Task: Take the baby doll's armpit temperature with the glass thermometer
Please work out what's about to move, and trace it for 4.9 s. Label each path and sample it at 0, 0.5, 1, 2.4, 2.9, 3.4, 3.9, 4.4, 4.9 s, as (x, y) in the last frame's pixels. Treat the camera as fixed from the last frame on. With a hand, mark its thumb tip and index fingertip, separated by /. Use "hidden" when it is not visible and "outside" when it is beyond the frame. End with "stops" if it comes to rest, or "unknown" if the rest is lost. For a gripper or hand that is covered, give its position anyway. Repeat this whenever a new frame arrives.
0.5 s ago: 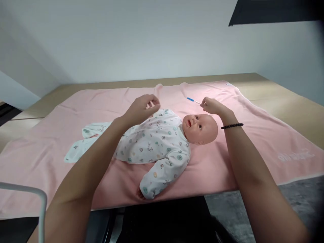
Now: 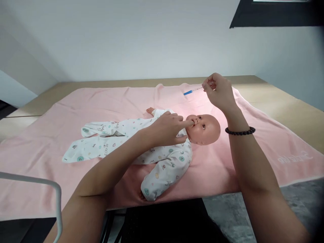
glass thermometer with blue cap: (195, 90) (156, 35) (124, 20) (133, 51) (130, 54) (130, 60) (128, 63) (143, 67) (206, 11)
left hand: (184, 135)/(191, 127) (178, 137)/(186, 129) (67, 30)/(64, 11) (89, 50)/(96, 49) (104, 60)/(102, 53) (101, 63)/(104, 64) (103, 70)/(107, 69) (108, 76)/(106, 70) (35, 37)/(18, 27)
right hand: (204, 85)/(205, 87) (185, 32)/(182, 24) (184, 20)/(183, 19) (173, 34)/(177, 54) (168, 42)/(171, 52) (163, 54)/(165, 62) (159, 58)/(165, 64) (162, 68)/(167, 65) (194, 52)/(193, 64)

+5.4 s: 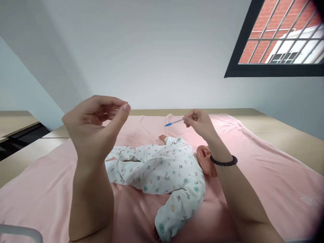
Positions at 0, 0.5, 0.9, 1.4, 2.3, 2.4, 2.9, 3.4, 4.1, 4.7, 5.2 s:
glass thermometer with blue cap: (177, 122) (236, 76) (186, 100) (173, 106) (172, 82) (172, 82) (172, 82) (166, 82) (175, 101) (183, 110) (178, 112)
left hand: (133, 108)/(127, 105) (132, 106)/(124, 102) (141, 110)/(136, 102) (150, 109)/(146, 101) (166, 123)/(142, 83) (165, 122)/(149, 85) (158, 122)/(153, 92) (155, 123)/(163, 104) (150, 113)/(152, 98) (163, 117)/(163, 117) (157, 114)/(158, 114)
right hand: (190, 113)/(193, 117) (209, 103)/(206, 110) (206, 103)/(207, 104) (202, 106)/(202, 103) (178, 127)/(205, 82) (177, 125)/(199, 82) (177, 127)/(205, 85) (176, 128)/(199, 86) (196, 105)/(199, 103) (205, 107)/(208, 103) (198, 112)/(202, 109)

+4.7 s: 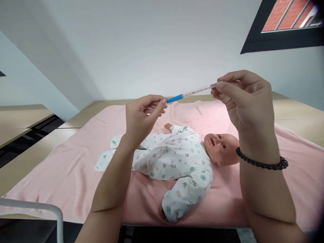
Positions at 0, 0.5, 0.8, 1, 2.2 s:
glass thermometer with blue cap: (190, 94) (183, 97) (182, 96) (186, 99) (209, 117)
left hand: (167, 103)/(167, 104) (160, 99)/(161, 100) (156, 98)/(157, 99) (162, 101)/(162, 102) (199, 148)/(200, 146)
right hand: (217, 89)/(222, 84) (208, 95)/(213, 91) (206, 97)/(210, 94) (212, 96)/(218, 93) (219, 115)/(221, 113)

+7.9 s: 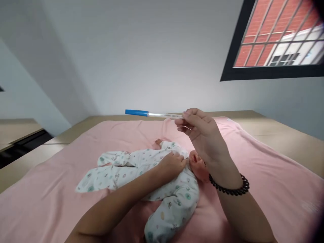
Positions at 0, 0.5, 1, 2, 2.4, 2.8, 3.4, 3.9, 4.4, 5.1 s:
glass thermometer with blue cap: (157, 115) (181, 104) (178, 108) (196, 145) (193, 146) stops
left hand: (182, 162)/(182, 165) (177, 169)/(179, 170) (168, 168)/(167, 169) (164, 158)/(162, 163) (163, 162)/(164, 165) (167, 163)/(164, 164) (165, 162)/(164, 164) (158, 168)/(154, 164) (149, 169)/(146, 168) (150, 165)/(152, 166)
right hand: (183, 113)/(186, 118) (211, 104)/(217, 107) (205, 106)/(210, 110) (205, 147)/(207, 146) (207, 145)/(205, 143) (207, 145)/(204, 140) (208, 142)/(205, 140) stops

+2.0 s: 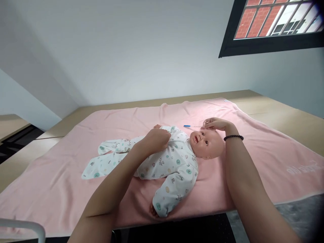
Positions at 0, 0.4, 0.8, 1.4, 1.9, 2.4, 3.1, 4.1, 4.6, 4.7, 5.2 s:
left hand: (163, 141)/(162, 146) (163, 145)/(164, 148) (167, 145)/(164, 146) (165, 144)/(164, 146) (158, 150)/(155, 147) (150, 152)/(147, 152) (151, 149)/(153, 149) (150, 145)/(151, 148) unknown
right hand: (203, 128)/(205, 127) (204, 126)/(202, 124) (205, 126)/(202, 122) stops

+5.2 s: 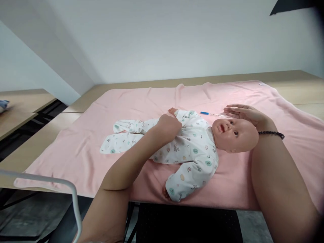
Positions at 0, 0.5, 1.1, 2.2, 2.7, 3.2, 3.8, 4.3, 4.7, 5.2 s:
left hand: (169, 133)/(171, 135) (165, 129)/(167, 132) (168, 134)/(170, 135) (168, 134)/(168, 134) (163, 132)/(162, 134) (165, 153)/(165, 153) (157, 140)/(165, 138) (161, 129)/(162, 130) (156, 121)/(164, 123) (161, 120)/(165, 114)
right hand: (232, 110)/(228, 107) (232, 109)/(228, 105) (231, 109)/(228, 105) (194, 127)/(191, 125) (204, 128)/(207, 130) (206, 153)/(203, 152) (204, 136)/(197, 133) unknown

